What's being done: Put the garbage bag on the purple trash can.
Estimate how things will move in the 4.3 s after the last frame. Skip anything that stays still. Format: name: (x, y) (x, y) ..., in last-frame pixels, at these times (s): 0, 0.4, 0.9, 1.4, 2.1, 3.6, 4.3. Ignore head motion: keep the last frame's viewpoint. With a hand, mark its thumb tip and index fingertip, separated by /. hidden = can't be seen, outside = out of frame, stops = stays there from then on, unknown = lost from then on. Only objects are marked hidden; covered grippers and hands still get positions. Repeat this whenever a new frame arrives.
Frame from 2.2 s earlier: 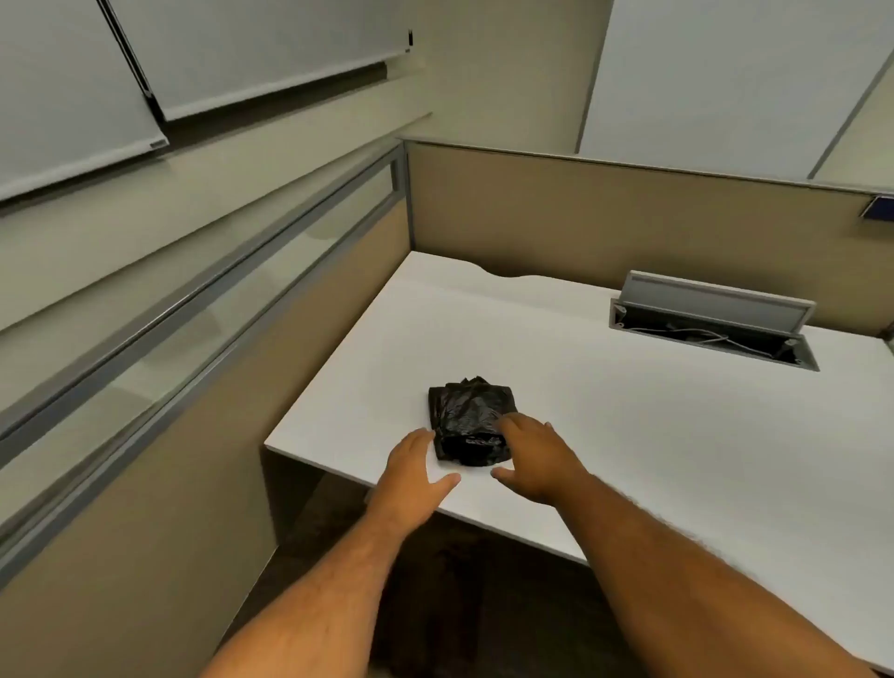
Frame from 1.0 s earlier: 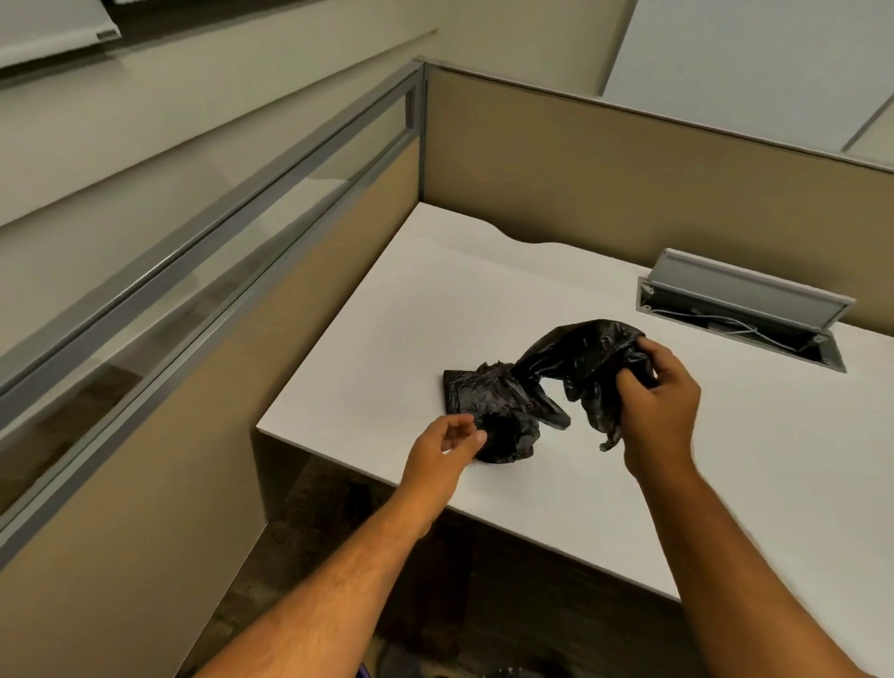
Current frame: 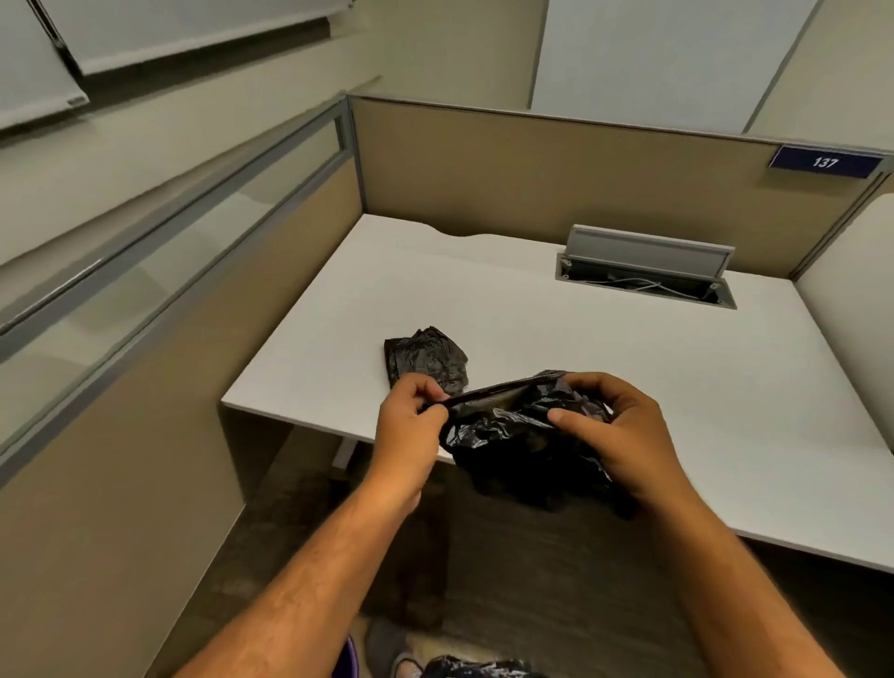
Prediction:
black garbage bag: (528, 436) (565, 607) outside outside outside (291, 667) outside
left hand: (437, 416)/(445, 400) (418, 577)/(449, 588) outside outside outside outside/(233, 668) outside
right hand: (550, 413)/(558, 386) (607, 534)/(595, 568) outside/(470, 651) outside outside outside/(360, 675) outside

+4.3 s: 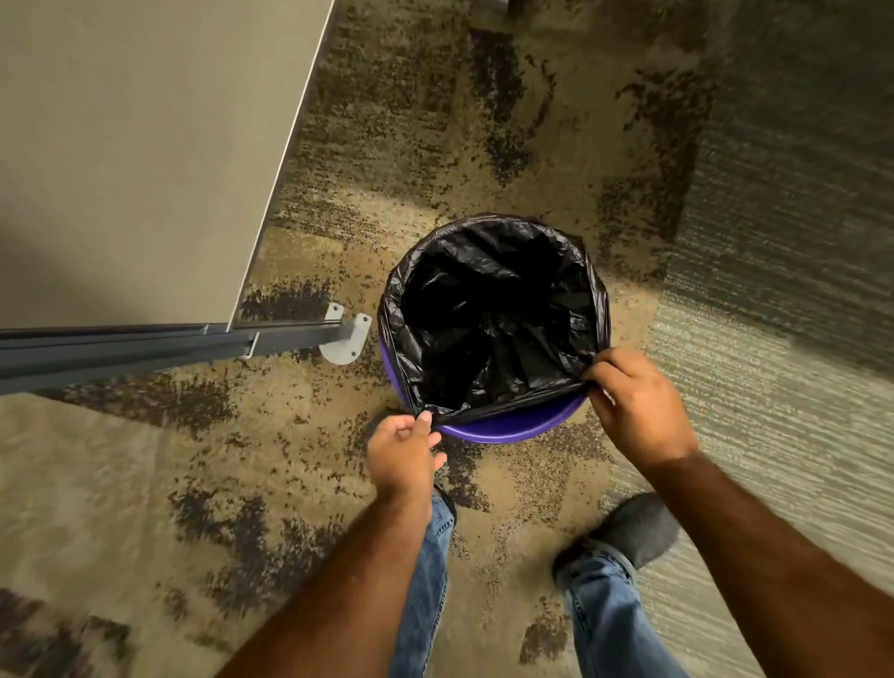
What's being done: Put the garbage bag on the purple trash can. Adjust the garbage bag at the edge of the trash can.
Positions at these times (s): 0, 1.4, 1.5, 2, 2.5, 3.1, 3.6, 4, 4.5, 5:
black garbage bag: (494, 319) (526, 321) (526, 318) (500, 326) (488, 332) (486, 316) (480, 313) (495, 310) (479, 340) (495, 339)
left hand: (423, 422)/(421, 425) (457, 401)/(442, 382) (473, 369)/(457, 352) (422, 375)/(392, 342) (426, 390)/(379, 334) (439, 402)/(379, 339) (442, 400)/(380, 347) (454, 419)/(433, 424) (456, 441)/(461, 447) (428, 385)/(425, 373)
right hand: (598, 388)/(594, 378) (598, 396)/(600, 384) (598, 398)/(600, 385) (582, 332)/(574, 307) (480, 221)/(466, 225) (480, 230)/(449, 220) (483, 244)/(444, 213) (582, 361)/(616, 344) (595, 405)/(598, 394) (608, 364)/(613, 349)

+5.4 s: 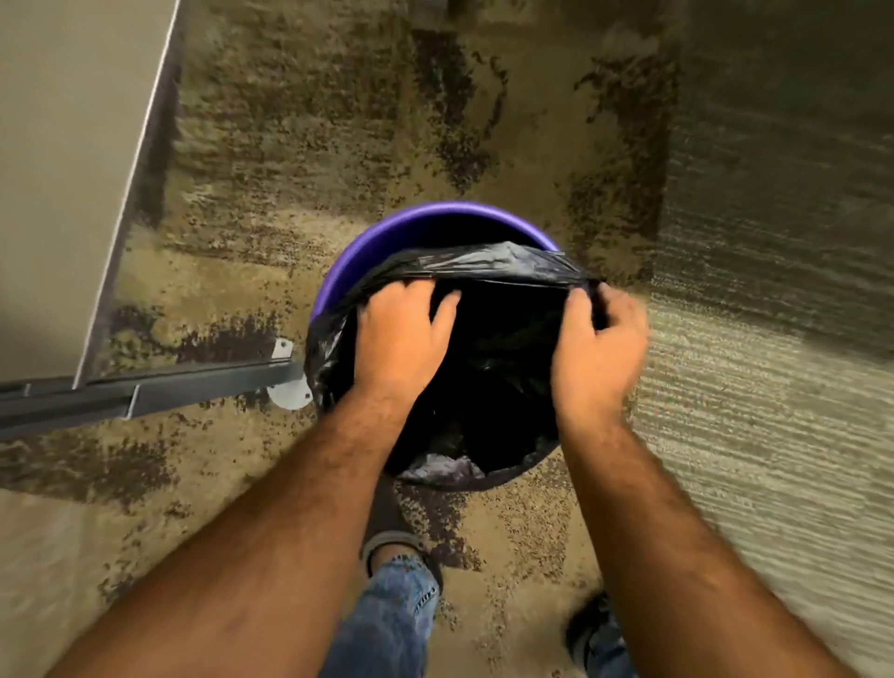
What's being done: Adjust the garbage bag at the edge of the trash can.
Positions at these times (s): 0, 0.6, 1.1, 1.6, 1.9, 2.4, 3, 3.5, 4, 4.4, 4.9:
black garbage bag: (468, 363) (453, 361) (436, 355) (437, 349) (444, 343) (457, 354) (452, 359) stops
left hand: (446, 290)/(425, 301) (412, 275)/(411, 279) (400, 266)/(389, 262) (369, 238)/(387, 236) (400, 214)/(409, 236) (389, 184)/(398, 242) (409, 193)/(399, 228) (388, 212)/(415, 229) (300, 351)/(322, 353) (314, 409)/(335, 401) (286, 431)/(297, 418)
right hand: (576, 297)/(587, 291) (571, 272)/(583, 260) (522, 306)/(504, 255) (529, 292)/(514, 227) (506, 264)/(501, 209) (498, 212)/(498, 219) (476, 220)/(478, 220) (485, 229)/(472, 236) (561, 295)/(551, 314) (582, 362)/(571, 349) (626, 359)/(621, 352)

